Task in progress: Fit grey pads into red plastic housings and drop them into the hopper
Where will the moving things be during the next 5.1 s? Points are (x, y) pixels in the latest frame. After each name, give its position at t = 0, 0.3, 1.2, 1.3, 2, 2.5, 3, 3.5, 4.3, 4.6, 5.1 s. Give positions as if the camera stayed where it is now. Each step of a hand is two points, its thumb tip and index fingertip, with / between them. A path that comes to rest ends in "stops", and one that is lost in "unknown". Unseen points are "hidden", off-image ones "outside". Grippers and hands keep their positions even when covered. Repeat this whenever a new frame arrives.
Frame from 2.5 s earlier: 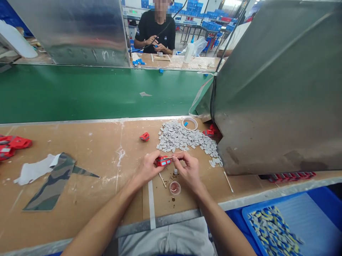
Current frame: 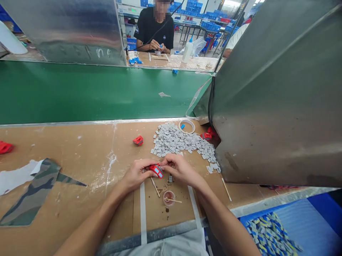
left hand: (156, 173)/(160, 166) (157, 168)/(160, 162) (157, 168)/(158, 164) (157, 168)/(158, 161) (153, 167)/(157, 165) (151, 167)/(157, 163) (149, 171)/(156, 168) (145, 166)/(154, 162) (154, 169)/(156, 157) (154, 169)/(157, 159) (152, 171)/(158, 161)
right hand: (161, 167)/(162, 171) (160, 163)/(159, 164) (160, 165)/(161, 170) (161, 163)/(160, 166) (159, 169)/(161, 173) (157, 166)/(156, 166) (155, 171)/(158, 173) (157, 169)/(155, 156) (158, 164)/(158, 164) (158, 164)/(158, 168) (158, 167)/(160, 172)

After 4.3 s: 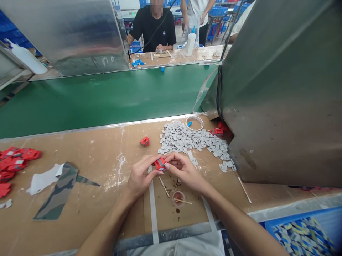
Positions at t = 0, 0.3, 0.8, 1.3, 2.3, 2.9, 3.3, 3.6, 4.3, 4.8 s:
left hand: (161, 169)/(162, 157) (160, 169)/(163, 159) (159, 171)/(164, 161) (157, 165)/(156, 157) (158, 168)/(159, 169) (160, 167)/(160, 154) (160, 168)/(162, 157) (162, 169)/(164, 158) stops
right hand: (164, 164)/(165, 164) (164, 164)/(164, 168) (164, 167)/(166, 172) (162, 165)/(161, 156) (164, 170)/(161, 162) (165, 165)/(164, 159) (165, 165)/(163, 167) (164, 165)/(164, 170) (163, 166)/(163, 168) (164, 167)/(166, 171)

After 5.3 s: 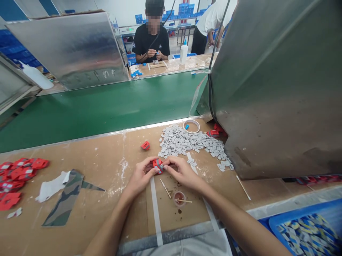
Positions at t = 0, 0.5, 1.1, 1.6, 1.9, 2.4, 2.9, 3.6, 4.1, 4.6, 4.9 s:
red plastic housing: (158, 164) (167, 160) (324, 208) (301, 173) hidden hidden hidden hidden hidden hidden hidden
red plastic housing: (145, 146) (145, 146) (147, 145) (137, 214) (152, 204) (151, 212) (161, 211) (164, 212) (165, 212) (164, 212) (162, 211)
wooden glue swab: (184, 201) (184, 201) (184, 201) (184, 201) (184, 201) (184, 201) (183, 196) (174, 206) (171, 207) (188, 201) (186, 198)
small grey pad: (158, 163) (168, 158) hidden hidden hidden hidden hidden hidden hidden hidden hidden
left hand: (159, 168)/(160, 159) (149, 156)/(152, 156) (152, 146)/(149, 141) (141, 214)/(140, 196) (158, 215)/(156, 190) (164, 216)/(157, 203) (167, 217)/(164, 198) (166, 214)/(167, 204) (167, 215)/(168, 204) (166, 214)/(166, 204) (165, 217)/(163, 200)
right hand: (163, 166)/(161, 169) (170, 161)/(174, 168) (335, 211)/(329, 217) (298, 174)/(294, 174) (302, 202)/(298, 201) (192, 206)/(188, 197) (186, 195)/(186, 198) (182, 207)/(183, 210) (176, 208)/(177, 213) (195, 203)/(194, 207) (193, 194)/(191, 180)

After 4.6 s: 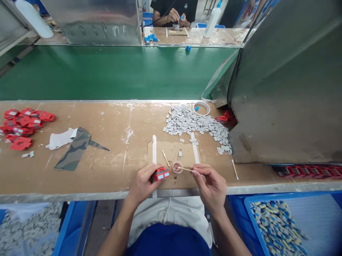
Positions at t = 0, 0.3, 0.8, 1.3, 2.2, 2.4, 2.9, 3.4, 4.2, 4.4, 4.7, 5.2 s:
red plastic housing: (161, 174) (160, 173) (154, 168) (163, 132) (166, 133) (167, 134) (166, 134) (165, 132) (165, 133) (164, 135) (164, 135) (166, 131)
small grey pad: hidden hidden hidden (176, 128) (173, 130) (171, 132) (170, 133) (169, 132) (166, 132) (165, 135) (165, 134) (167, 130)
left hand: (163, 176)/(165, 169) (162, 177)/(162, 165) (157, 173)/(158, 162) (167, 133)/(166, 126) (167, 134)/(168, 128) (168, 136)/(169, 130) (169, 138)/(169, 130) (169, 136)/(167, 128) (167, 138)/(167, 129) (166, 140)/(166, 131) (165, 139)/(165, 131) (164, 133)/(162, 130)
right hand: (192, 170)/(191, 173) (191, 164)/(192, 153) (190, 137)/(188, 140) (180, 129)/(173, 129) (173, 132)/(172, 130) (171, 133)/(172, 134) (172, 134)/(173, 139) (172, 134)/(169, 136) (170, 133)/(168, 134) (168, 135)/(168, 137) (168, 135)/(168, 137) (167, 135)/(166, 128)

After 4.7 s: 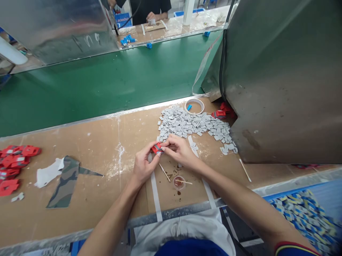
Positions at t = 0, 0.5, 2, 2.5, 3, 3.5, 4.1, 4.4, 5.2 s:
right hand: (162, 147)/(162, 150) (160, 148)/(158, 140) (161, 148)/(158, 146) (160, 149)/(161, 153) (161, 151)/(161, 153) (160, 152)/(160, 154) (162, 149)/(163, 152) (162, 148)/(164, 152) (159, 149)/(160, 153)

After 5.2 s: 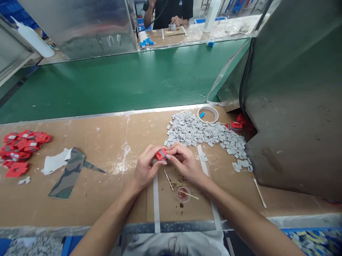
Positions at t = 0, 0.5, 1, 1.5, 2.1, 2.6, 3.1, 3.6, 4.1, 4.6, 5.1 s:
red plastic housing: (162, 154) (163, 154) (162, 157) (161, 157) (163, 158) (164, 154) (167, 158) (160, 157) (165, 164) (167, 168) (165, 169)
left hand: (168, 160)/(168, 149) (167, 159)/(170, 149) (166, 161)/(168, 151) (168, 165)/(168, 150) (168, 164)/(168, 153) (163, 159)/(165, 148) (162, 154)/(167, 149) (163, 160)/(167, 144) (163, 167)/(170, 154) (165, 171)/(174, 156) (166, 173)/(171, 159)
right hand: (167, 154)/(167, 158) (166, 155)/(167, 159) (166, 157)/(168, 161) (168, 158)/(165, 158) (167, 160)/(166, 164) (165, 161)/(165, 149) (162, 168)/(162, 148) (167, 161)/(162, 152) (166, 170)/(156, 155) (168, 172)/(155, 162) (167, 173)/(153, 164)

